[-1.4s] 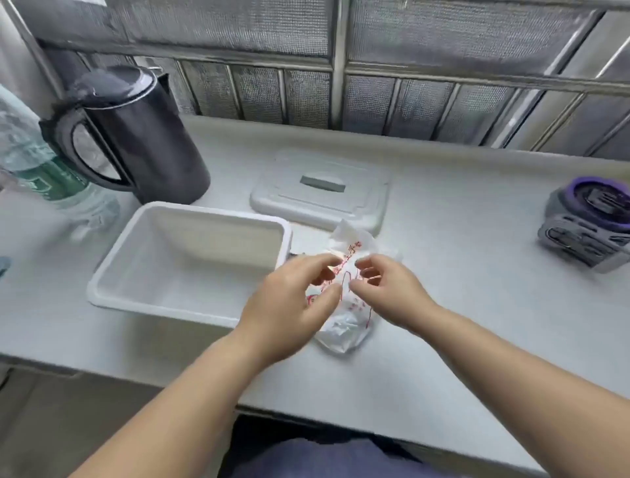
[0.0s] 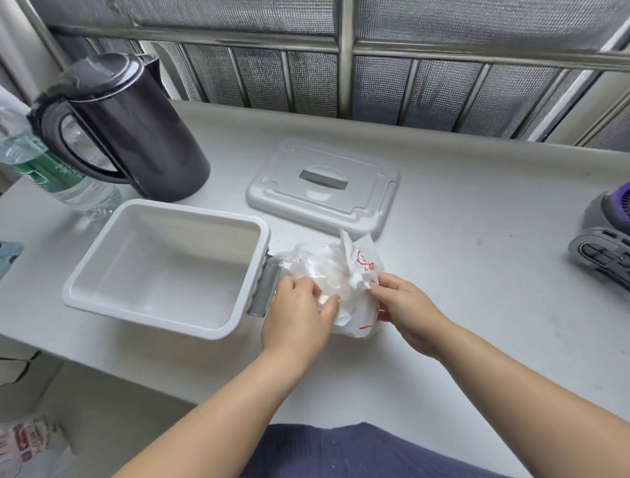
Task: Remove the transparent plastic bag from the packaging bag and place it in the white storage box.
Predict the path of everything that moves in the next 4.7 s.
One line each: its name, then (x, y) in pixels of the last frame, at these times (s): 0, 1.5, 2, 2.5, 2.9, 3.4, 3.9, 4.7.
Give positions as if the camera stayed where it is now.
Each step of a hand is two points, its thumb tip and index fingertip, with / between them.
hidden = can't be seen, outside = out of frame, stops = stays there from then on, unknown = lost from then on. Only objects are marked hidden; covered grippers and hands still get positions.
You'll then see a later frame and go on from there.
white packaging bag with red print: (343, 284) (372, 287) (384, 287) (348, 297) stops
transparent plastic bag: hidden hidden (344, 277) (286, 278) (244, 256) (238, 216) (201, 226) (147, 238)
left hand: (333, 292)/(320, 292) (335, 266)/(335, 239) (333, 242)/(339, 253) (259, 217)/(267, 223) (183, 173)/(230, 199) (205, 204)/(202, 191) (175, 196)/(199, 196) (92, 195)/(104, 215)
right hand: (364, 285)/(353, 292) (400, 279)/(409, 286) (373, 292)/(361, 291) (323, 228)/(331, 216) (262, 219)/(261, 217) (285, 173)/(293, 188) (237, 226)/(246, 217) (201, 199)/(188, 207)

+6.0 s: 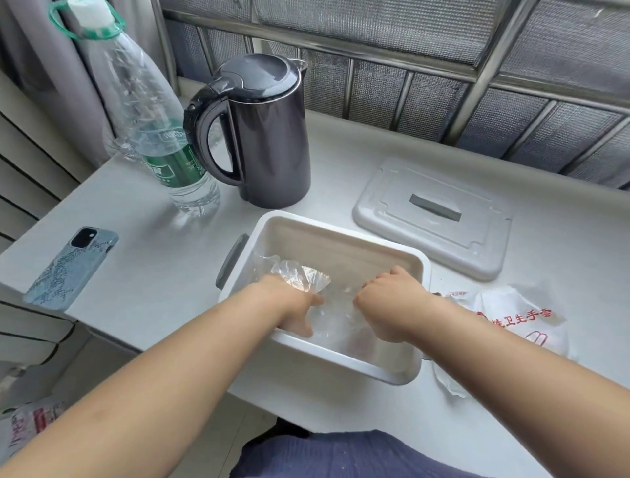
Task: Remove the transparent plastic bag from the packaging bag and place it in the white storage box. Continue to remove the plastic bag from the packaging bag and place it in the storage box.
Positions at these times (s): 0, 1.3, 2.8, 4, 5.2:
white packaging bag with red print: (507, 325) (507, 325) (507, 325) (507, 325) (534, 344)
transparent plastic bag: (320, 301) (344, 275) (341, 313) (319, 312) (319, 316)
left hand: (313, 327)/(322, 297) (317, 221)/(335, 213) (331, 272)/(339, 259) (288, 287)/(299, 280) (498, 337)/(508, 336)
right hand: (370, 306)/(362, 307) (347, 248)/(336, 236) (364, 290)/(339, 251) (339, 312)/(350, 284) (524, 336)/(520, 334)

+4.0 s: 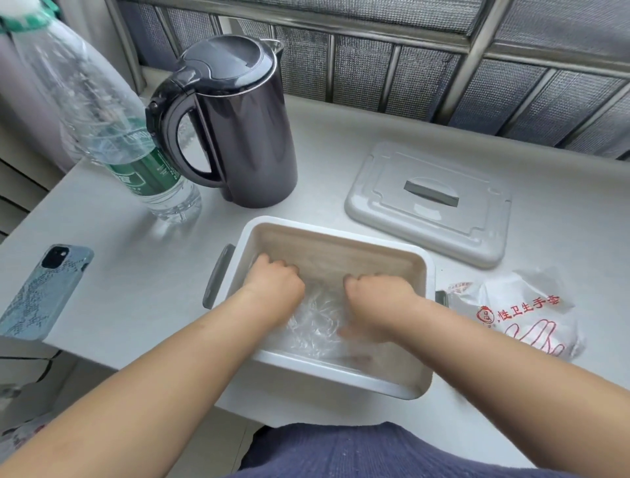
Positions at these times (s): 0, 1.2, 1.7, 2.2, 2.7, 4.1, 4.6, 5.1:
white packaging bag with red print: (517, 317) (531, 331) (519, 320) (508, 322) (523, 324) (518, 316) stops
transparent plastic bag: hidden hidden hidden hidden (547, 316) (321, 282) (331, 315) (328, 320)
left hand: (282, 295)/(293, 284) (509, 335)/(518, 332) (504, 337)/(492, 340) (472, 322)/(483, 330) (470, 271)/(493, 275) (305, 269)/(294, 234) (312, 248)/(313, 231) (327, 337)/(321, 289)
right hand: (338, 317)/(348, 285) (532, 327)/(529, 325) (545, 350)/(550, 356) (525, 309)/(535, 334) (524, 303)/(526, 283) (373, 245)/(376, 229) (375, 259)/(364, 244) (328, 320)/(338, 302)

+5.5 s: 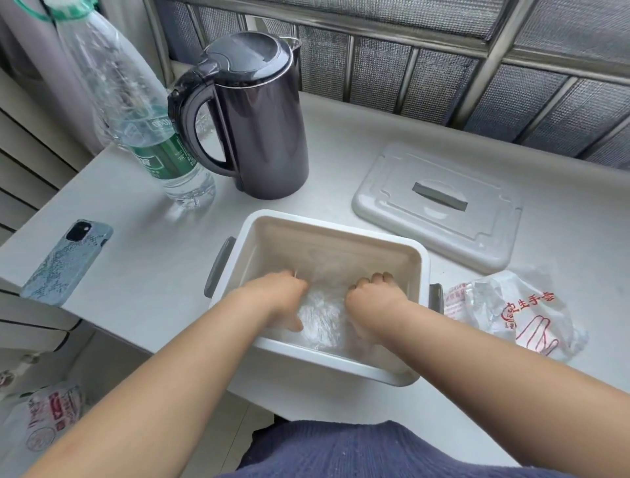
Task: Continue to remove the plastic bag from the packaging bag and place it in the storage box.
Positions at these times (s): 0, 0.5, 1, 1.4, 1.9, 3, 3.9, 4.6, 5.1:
white packaging bag with red print: (514, 315) (514, 315) (507, 324) (495, 329) (497, 328) (507, 325) (507, 336) (510, 366) (516, 360)
transparent plastic bag: (323, 313) (357, 329) (357, 329) (357, 329) (357, 329) (357, 329) (357, 329) (357, 329) hidden
transparent plastic bag: hidden hidden hidden hidden hidden hidden hidden (557, 319) (522, 316)
left hand: (301, 324)/(306, 286) (359, 261)/(358, 246) (499, 354)/(508, 340) (486, 342)/(467, 338) (482, 329)/(466, 323) (478, 325)/(472, 331) (493, 347)/(490, 347) (478, 266)/(496, 266) (475, 264)/(458, 252)
right hand: (360, 309)/(355, 288) (455, 261)/(450, 250) (517, 336)/(520, 332) (515, 335)/(507, 337) (514, 323)/(498, 331) (528, 319)/(522, 333) (527, 337)/(522, 322) (539, 293)/(534, 274) (468, 303)/(469, 290)

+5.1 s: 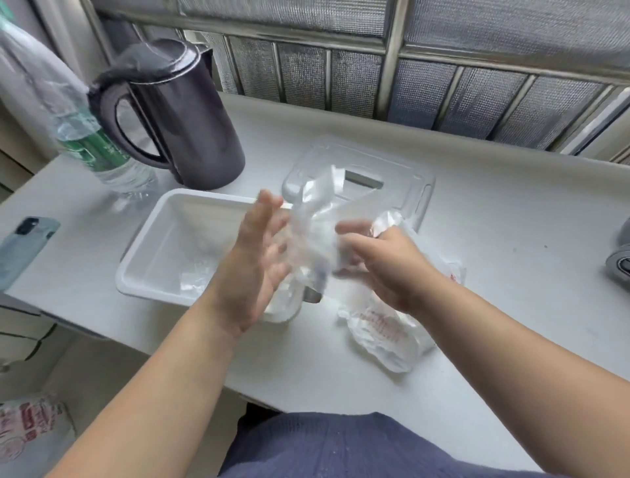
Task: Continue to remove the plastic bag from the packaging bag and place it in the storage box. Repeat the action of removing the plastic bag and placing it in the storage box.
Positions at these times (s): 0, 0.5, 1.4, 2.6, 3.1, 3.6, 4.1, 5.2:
white packaging bag with red print: (399, 320) (399, 320) (399, 320) (399, 320) (394, 304) (404, 289) (410, 290) (418, 286)
transparent plastic bag: (320, 232) (229, 214) (212, 247) (222, 278) stops
left hand: (277, 191)/(303, 198) (178, 227)/(181, 203) (191, 225)/(186, 184) (227, 263)/(245, 238) (353, 252)/(360, 233) (375, 306)/(359, 302) (375, 292)/(376, 298) (385, 267)/(385, 269)
right hand: (332, 248)/(328, 235) (263, 237)/(260, 198) (253, 254)/(261, 205) (250, 242)/(254, 220) (378, 286)/(401, 255) (403, 286)/(396, 293) (412, 273)/(405, 285) (423, 260)/(419, 267)

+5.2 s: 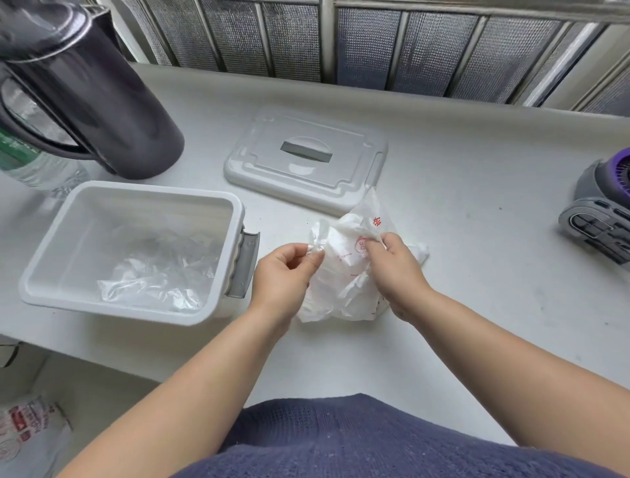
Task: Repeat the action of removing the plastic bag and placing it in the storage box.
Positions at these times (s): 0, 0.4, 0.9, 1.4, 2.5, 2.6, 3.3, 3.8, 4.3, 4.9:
white packaging bag with red print: (359, 266) (353, 267) (353, 267) (353, 267) (353, 267) (353, 267) (353, 267) (353, 267) (353, 267) (347, 269)
transparent plastic bag: (321, 251) (290, 270) (190, 241) (70, 214) (23, 221) (53, 233) (134, 271) (155, 275) (133, 278) (133, 278)
left hand: (323, 249)/(322, 252) (254, 216)/(276, 211) (224, 224)/(232, 191) (90, 189)/(112, 190) (65, 195)/(113, 204) (86, 206)/(78, 201) (141, 277)/(167, 260) (146, 282)/(170, 255) (150, 257)/(163, 239) (287, 232)/(284, 191)
right hand: (365, 237)/(361, 245) (313, 225)/(312, 228) (215, 225)/(213, 204) (157, 233)/(151, 211) (106, 208)/(76, 214) (146, 213)/(132, 216) (206, 236)/(199, 221) (190, 294)/(206, 262) (172, 227)/(188, 228) (349, 284)/(356, 292)

